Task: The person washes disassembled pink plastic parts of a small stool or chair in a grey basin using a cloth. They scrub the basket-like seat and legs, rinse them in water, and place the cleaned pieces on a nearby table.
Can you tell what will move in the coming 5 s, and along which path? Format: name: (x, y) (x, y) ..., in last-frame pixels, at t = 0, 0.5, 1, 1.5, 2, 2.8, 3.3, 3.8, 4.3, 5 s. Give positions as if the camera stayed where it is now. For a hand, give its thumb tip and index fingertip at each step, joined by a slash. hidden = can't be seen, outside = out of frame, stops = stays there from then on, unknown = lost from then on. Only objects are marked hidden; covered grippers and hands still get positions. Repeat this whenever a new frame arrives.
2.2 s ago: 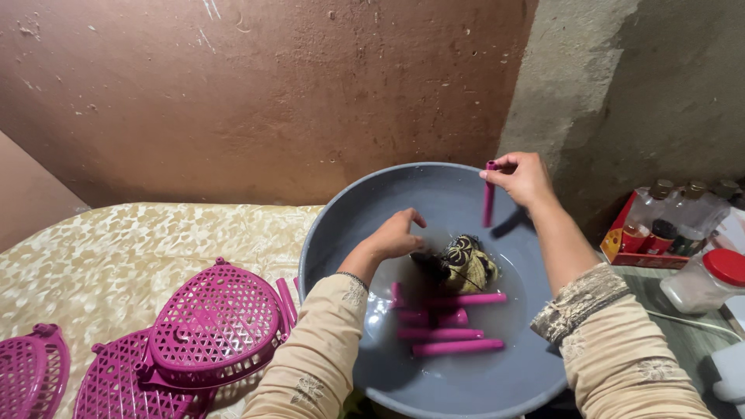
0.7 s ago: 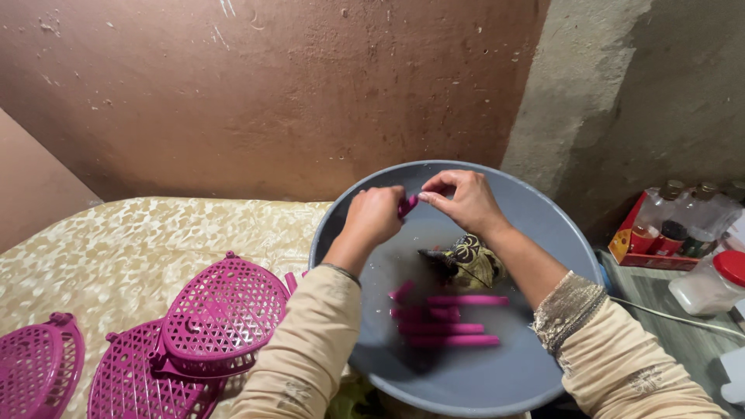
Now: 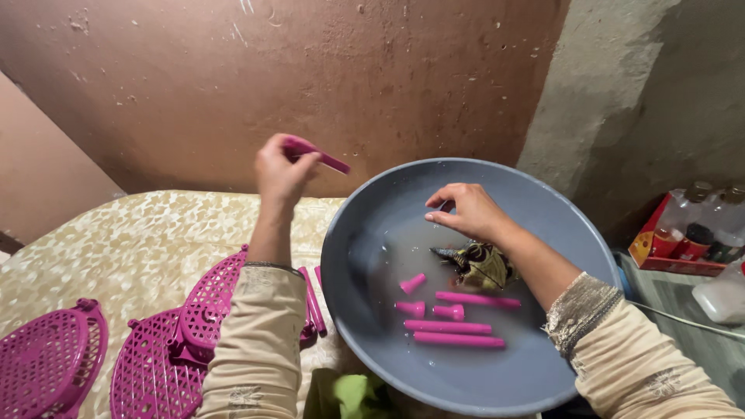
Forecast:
long pink plastic tube: (317, 156) (310, 286) (311, 273) stops
long pink plastic tube: (477, 299) (477, 299) (477, 299) (438, 247) (426, 204) (411, 194) (474, 199) (510, 193) (514, 187) (502, 185)
black and yellow patterned cloth: (476, 265) (476, 265) (476, 265) (491, 262) (442, 227) (481, 257) stops
left hand: (315, 159)/(309, 153) (299, 261)/(308, 244) (449, 304)/(449, 294) (423, 242)/(423, 229) (432, 203)/(425, 200) (386, 170)/(389, 172) (461, 212)/(437, 185) (476, 251)/(464, 221) (446, 249)/(442, 244) (452, 254)/(444, 211)
right hand: (428, 218)/(431, 206) (445, 257)/(443, 249) (469, 267)/(445, 245) (480, 264)/(464, 242) (432, 227)/(433, 194) (470, 262)/(475, 240) (464, 194)/(471, 181) (504, 176)/(520, 166) (508, 173)/(523, 161) (498, 169)/(509, 162)

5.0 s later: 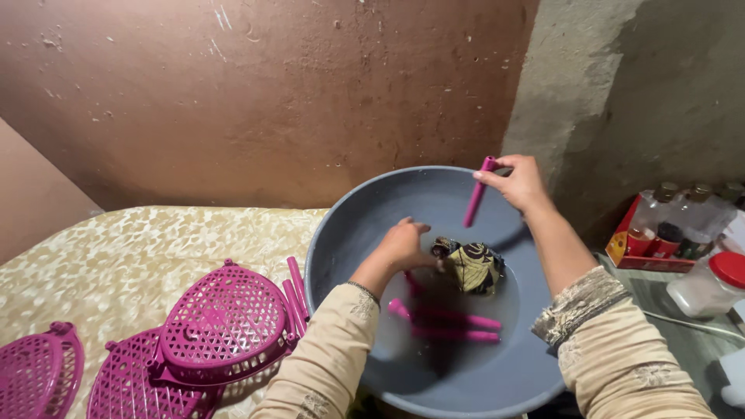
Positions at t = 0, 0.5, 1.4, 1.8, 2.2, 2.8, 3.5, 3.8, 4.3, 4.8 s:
long pink plastic tube: (478, 192) (330, 171) (274, 275) stops
long pink plastic tube: (461, 318) (461, 318) (461, 318) (447, 311) (403, 235) (411, 230) (404, 211) (410, 213) (428, 228) (430, 244)
black and yellow patterned cloth: (470, 267) (470, 267) (470, 267) (470, 267) (470, 267) (444, 225) (467, 248) (463, 258) stops
left hand: (435, 261)/(425, 219) (339, 175)/(342, 164) (316, 228)/(333, 212) (435, 308)/(441, 304) (395, 244)/(399, 231) (401, 222)/(394, 213) (374, 195)/(380, 199) (375, 214)/(386, 211) (375, 236)/(376, 235) (420, 203)/(421, 209)
right hand: (475, 177)/(486, 170) (405, 233)/(403, 213) (420, 245)/(428, 237) (446, 241)/(432, 233) (454, 249)/(433, 225) (440, 221)/(432, 196) (455, 249)/(447, 228) (436, 236)/(429, 209) (422, 220)/(435, 213) (427, 243)/(432, 244)

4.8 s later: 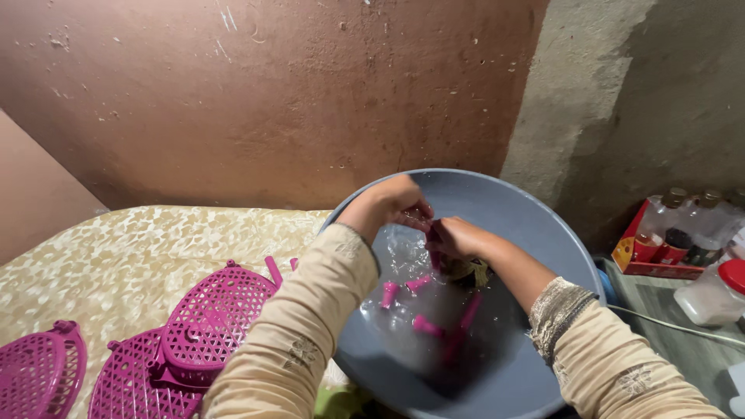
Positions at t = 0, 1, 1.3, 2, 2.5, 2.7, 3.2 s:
long pink plastic tube: (434, 247) (448, 243) (451, 244) (444, 224) (451, 201) (475, 209) (501, 195)
left hand: (424, 205)/(425, 212) (412, 247)/(417, 252) (438, 189)/(442, 199) (442, 177)/(435, 184) (421, 220)/(429, 216) (422, 233)/(425, 227) (435, 230)/(429, 227)
right hand: (431, 245)/(436, 247) (444, 237)/(450, 232) (444, 241)/(448, 234) (437, 219)/(442, 214) (449, 194)/(455, 185) (462, 203)/(470, 196) (501, 187)/(515, 173)

